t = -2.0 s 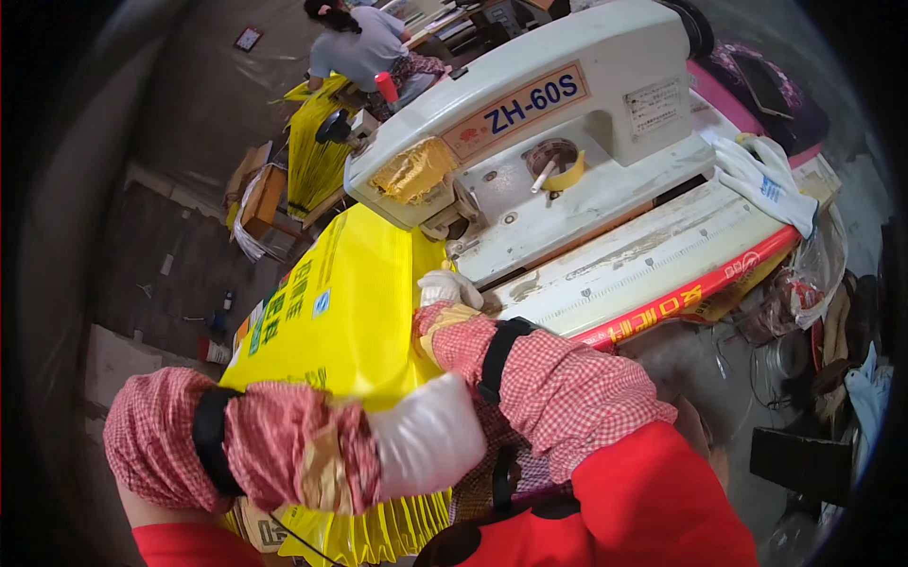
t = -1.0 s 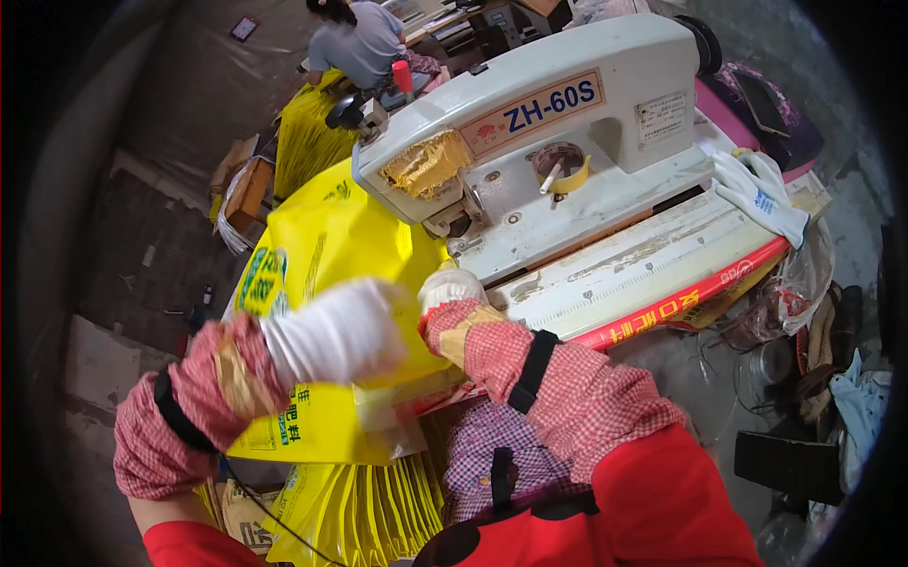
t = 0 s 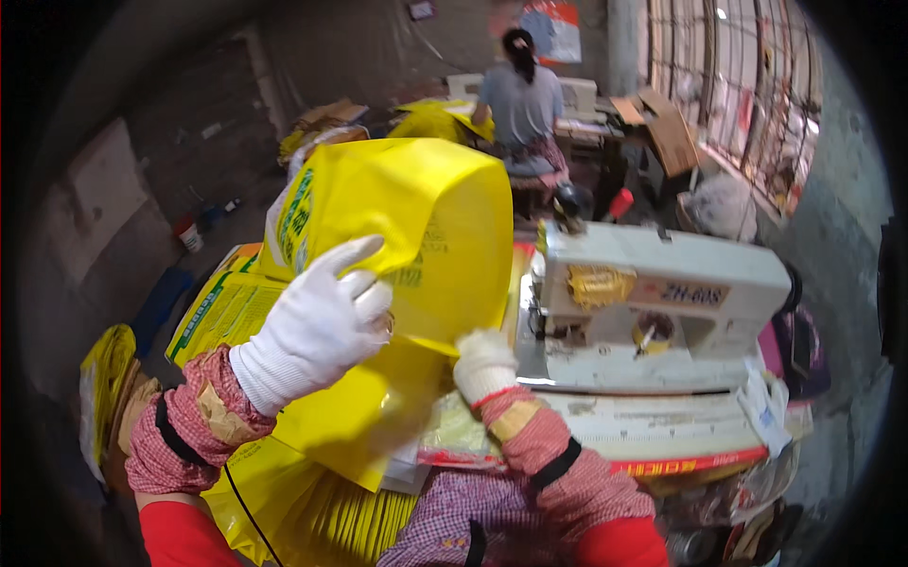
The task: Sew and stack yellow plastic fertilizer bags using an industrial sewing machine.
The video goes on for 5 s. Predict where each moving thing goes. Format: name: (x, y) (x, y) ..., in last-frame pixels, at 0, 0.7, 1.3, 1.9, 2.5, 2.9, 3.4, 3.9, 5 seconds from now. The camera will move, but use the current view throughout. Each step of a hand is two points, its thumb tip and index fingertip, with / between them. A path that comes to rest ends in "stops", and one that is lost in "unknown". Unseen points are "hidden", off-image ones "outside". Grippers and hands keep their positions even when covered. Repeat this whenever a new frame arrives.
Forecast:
yellow printed fertilizer bag: (394, 227) (418, 288) (424, 291) (402, 301) (386, 308) (392, 314) (376, 305) hidden (346, 351)
yellow printed fertilizer bag: (263, 340) (263, 340) (263, 340) (263, 340) (280, 377) (285, 356) (280, 363) (295, 349) (262, 396)
left hand: (375, 330)/(373, 321) (337, 345)/(341, 331) (323, 343)/(324, 345) (307, 298)/(310, 293) (255, 366)/(241, 373) (226, 372)/(231, 359) (245, 364)/(234, 364) (250, 362)/(244, 358) (220, 369)/(213, 377)
right hand: (465, 357)/(465, 354) (544, 411)/(552, 386) (549, 399)/(551, 382) (526, 400)/(522, 378) (534, 373)/(530, 354) (557, 386)/(562, 364) (552, 370)/(546, 356) unknown

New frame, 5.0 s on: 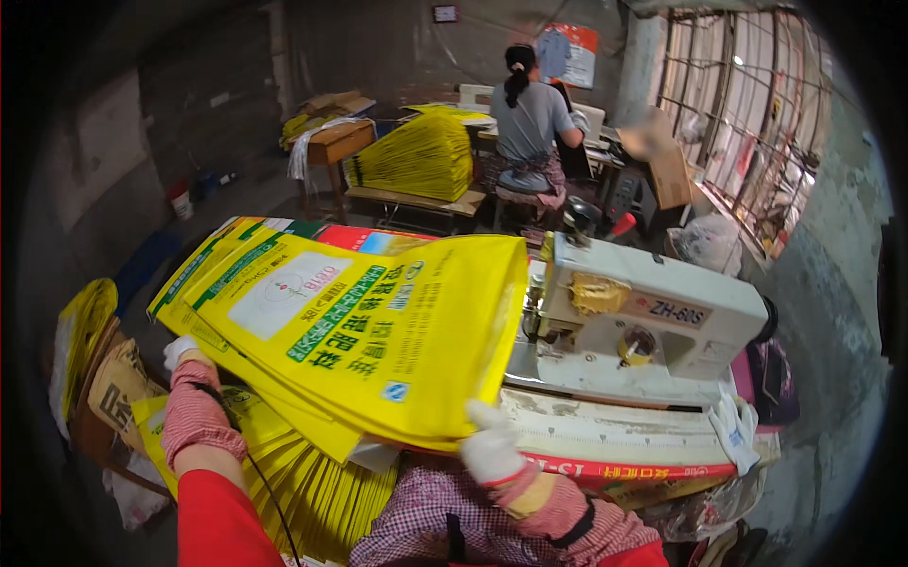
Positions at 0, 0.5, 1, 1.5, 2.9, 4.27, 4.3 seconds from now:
yellow printed fertilizer bag: (355, 326) (346, 359) (365, 337) (345, 342) (339, 382) (227, 416) (223, 416)
yellow printed fertilizer bag: (248, 366) (207, 297) stops
left hand: (208, 333)/(199, 340) (329, 250)/(331, 248) (484, 336)/(470, 339) (507, 350)/(478, 357) (316, 509)/(323, 490) (267, 518)/(262, 510) (267, 523)/(259, 515)
right hand: (463, 424)/(455, 406) (502, 349)/(513, 329) (497, 404)/(505, 405) (439, 436)/(433, 418) (503, 427)/(511, 417) (346, 413)/(352, 412) (342, 412)/(348, 412)

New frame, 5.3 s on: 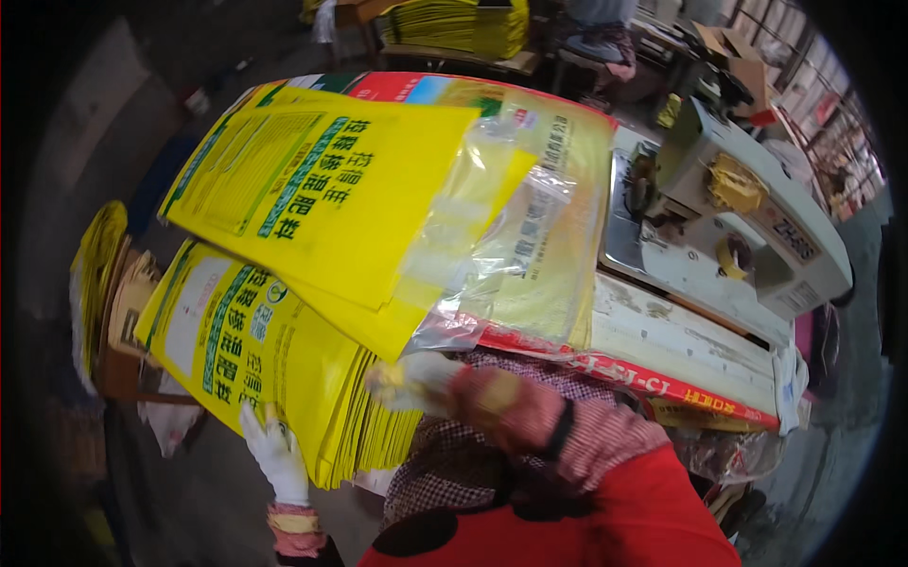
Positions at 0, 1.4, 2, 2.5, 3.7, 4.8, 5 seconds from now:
yellow printed fertilizer bag: (248, 340) (264, 353) stops
yellow printed fertilizer bag: (319, 184) (322, 175) (343, 187) (352, 184) (321, 220) (345, 214) (360, 199)
left hand: (284, 430)/(267, 409) (419, 243)/(427, 225) (475, 270)/(483, 240) (500, 344)/(494, 312) (412, 168)/(403, 169) (477, 110)/(479, 102) (503, 59)/(497, 62)
right hand: (404, 371)/(391, 371) (474, 501)/(475, 474) (562, 225)/(532, 237) (515, 224)/(514, 227) (461, 241)/(451, 236) (392, 280)/(381, 262) (395, 330)/(390, 319)

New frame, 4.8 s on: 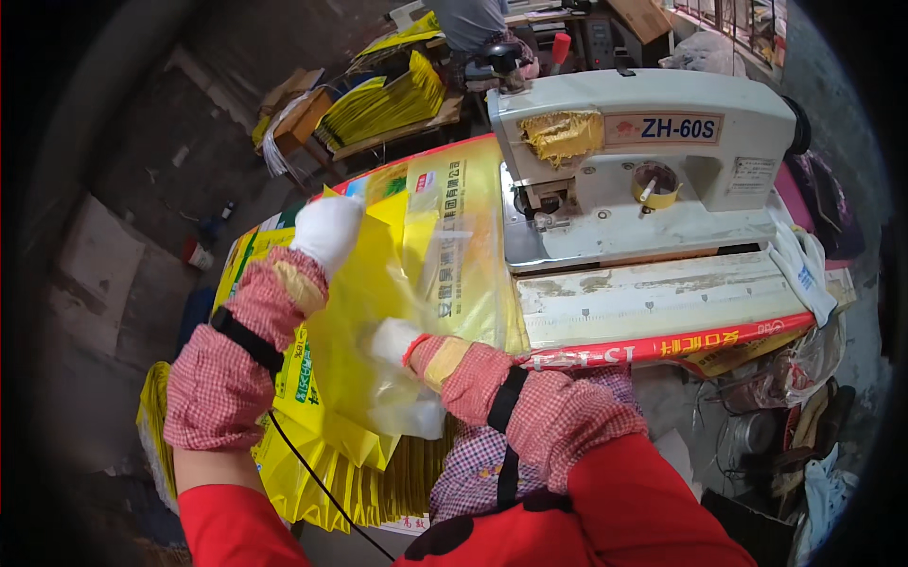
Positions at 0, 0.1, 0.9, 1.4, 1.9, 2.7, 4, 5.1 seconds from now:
yellow printed fertilizer bag: (333, 319) (338, 305) (415, 298) (407, 309) (434, 332) (439, 331) (452, 238) (433, 265)
left hand: (349, 216)/(353, 207) (344, 170)/(344, 173) (431, 126)/(423, 112) (430, 113)/(423, 111) (480, 193)/(482, 187) (495, 207)/(496, 202) (501, 339)/(520, 337) (481, 441)/(476, 428)
right hand: (371, 357)/(361, 346) (378, 392)/(375, 386) (522, 294)/(538, 264) (482, 324)/(491, 305) (516, 355)/(517, 348) (574, 374)/(569, 356) (517, 266)/(517, 253) (539, 249)/(539, 241)

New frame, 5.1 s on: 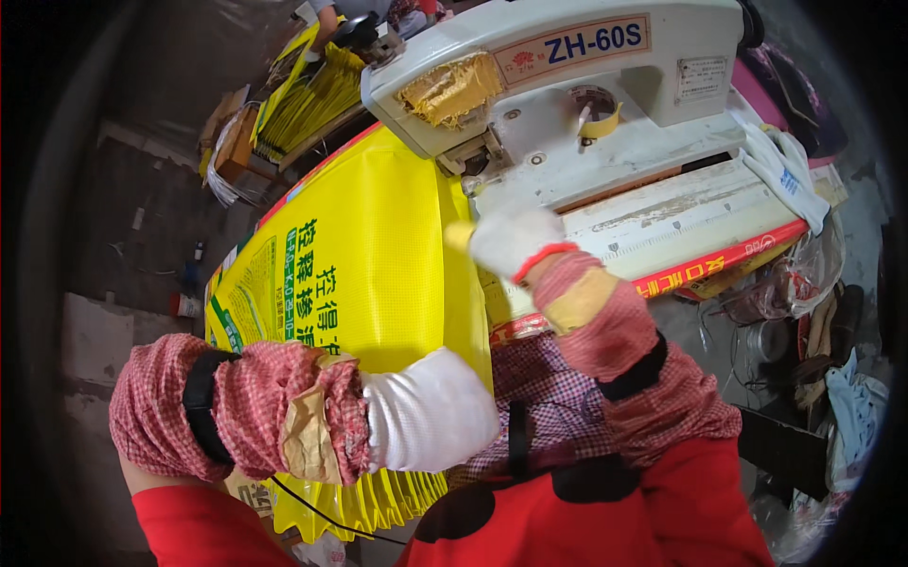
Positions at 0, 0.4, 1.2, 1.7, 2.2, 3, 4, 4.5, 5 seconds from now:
yellow printed fertilizer bag: (355, 276) (354, 229) (345, 234) (352, 209) (353, 236) (324, 197) (253, 236) (271, 245) (281, 379)
left hand: (452, 441)/(444, 429) (406, 378)/(393, 363) unknown
right hand: (468, 221)/(470, 210) (451, 245)/(460, 232) (510, 246)/(518, 261) (455, 312)/(437, 321) (442, 295)/(444, 276) (464, 226)/(456, 222) (368, 282)/(357, 279) (451, 206)/(443, 167) (405, 431)/(368, 434)

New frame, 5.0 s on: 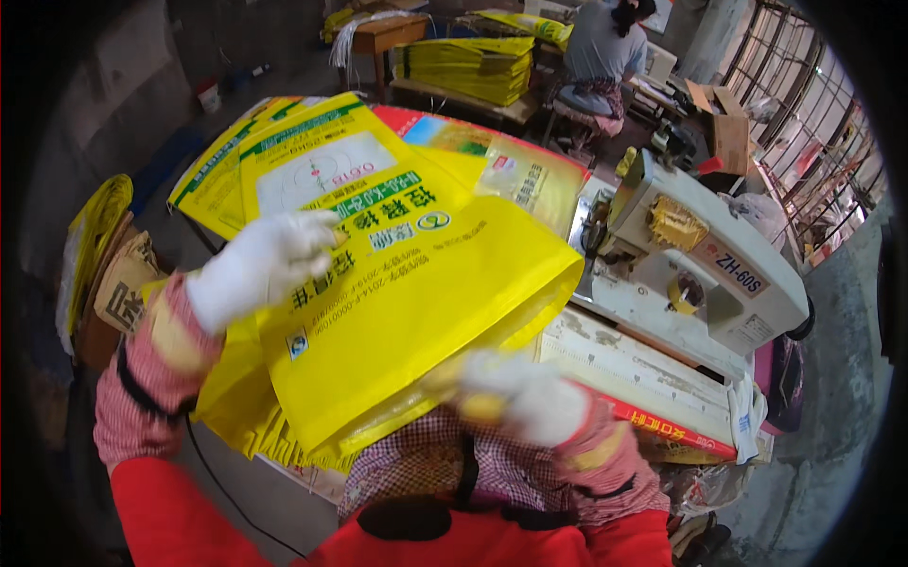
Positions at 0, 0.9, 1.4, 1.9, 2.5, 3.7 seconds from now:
yellow printed fertilizer bag: (380, 255) (371, 276) (322, 308) (303, 319) (234, 237) (225, 333)
left hand: (323, 261)/(335, 246) (318, 405)/(320, 390) (323, 435)/(324, 419) (319, 423)/(335, 407) (182, 267)/(185, 238) (237, 430)/(216, 401)
right hand: (468, 398)/(439, 379) (557, 354)/(566, 332) (495, 370)/(489, 347) (525, 287)/(519, 252) (402, 264)/(413, 260) (367, 369)/(369, 352)

